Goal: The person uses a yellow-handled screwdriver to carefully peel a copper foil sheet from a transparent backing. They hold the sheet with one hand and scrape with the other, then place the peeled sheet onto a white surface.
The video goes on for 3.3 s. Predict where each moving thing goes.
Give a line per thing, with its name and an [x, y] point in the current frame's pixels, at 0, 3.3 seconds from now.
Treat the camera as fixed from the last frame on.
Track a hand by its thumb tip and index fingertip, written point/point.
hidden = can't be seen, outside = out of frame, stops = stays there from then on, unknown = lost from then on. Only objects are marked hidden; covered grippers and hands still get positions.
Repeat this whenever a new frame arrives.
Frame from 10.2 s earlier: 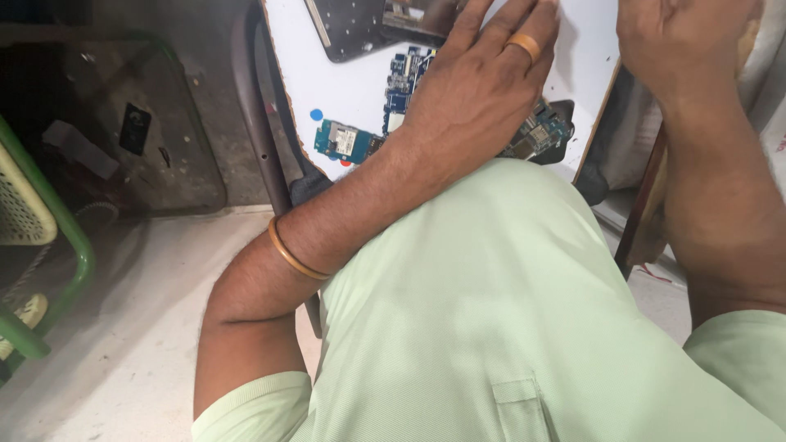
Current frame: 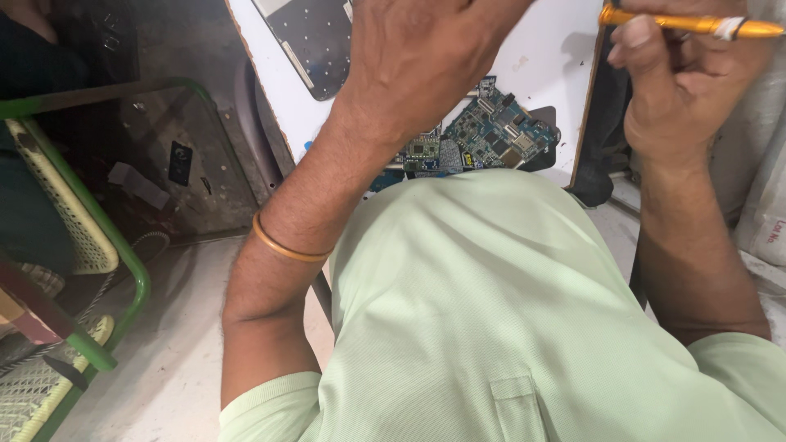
yellow-handled screwdriver: [694, 23] [667, 28]
left hand: [500, 2]/outside [509, 15]/outside
right hand: [634, 25]/[635, 22] [611, 41]/[614, 29]

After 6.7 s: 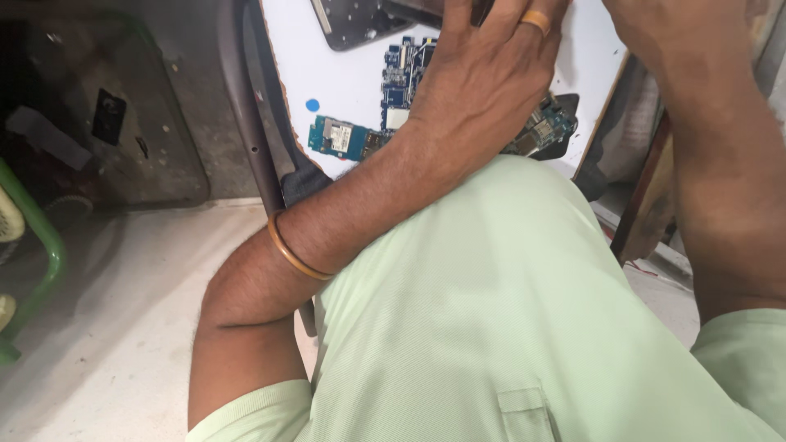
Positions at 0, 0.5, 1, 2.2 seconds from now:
phone chassis with copper lining: [425, 7] outside outside outside
left hand: [518, 57]/[537, 6] [527, 51]/outside [526, 46]/outside [606, 21]/[608, 3]

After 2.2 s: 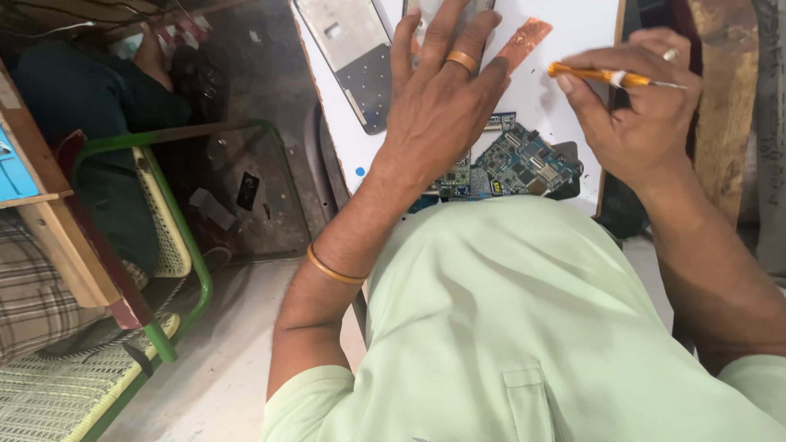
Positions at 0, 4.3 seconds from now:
yellow-handled screwdriver: [608, 76] [635, 56]
phone chassis with copper lining: [430, 22] [396, 41]
right hand: [574, 82]/[574, 72] [597, 49]/[609, 42]

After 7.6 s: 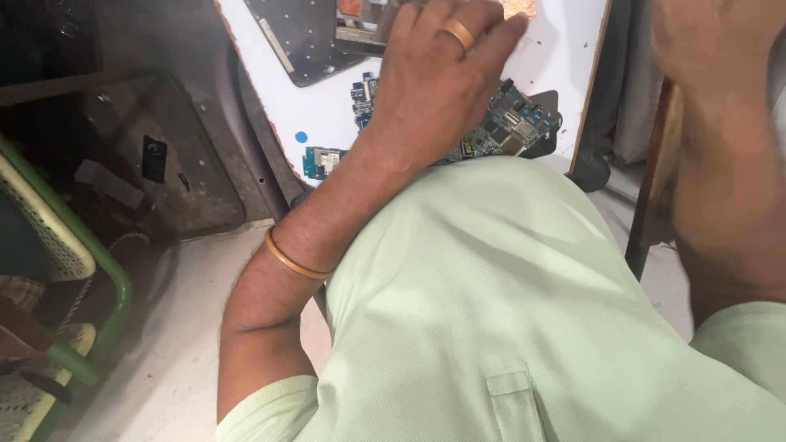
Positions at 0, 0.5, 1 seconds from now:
yellow-handled screwdriver: hidden [713, 10] [675, 43]
phone chassis with copper lining: [372, 22] [372, 9] outside
left hand: [491, 50]/[522, 17] outside outside

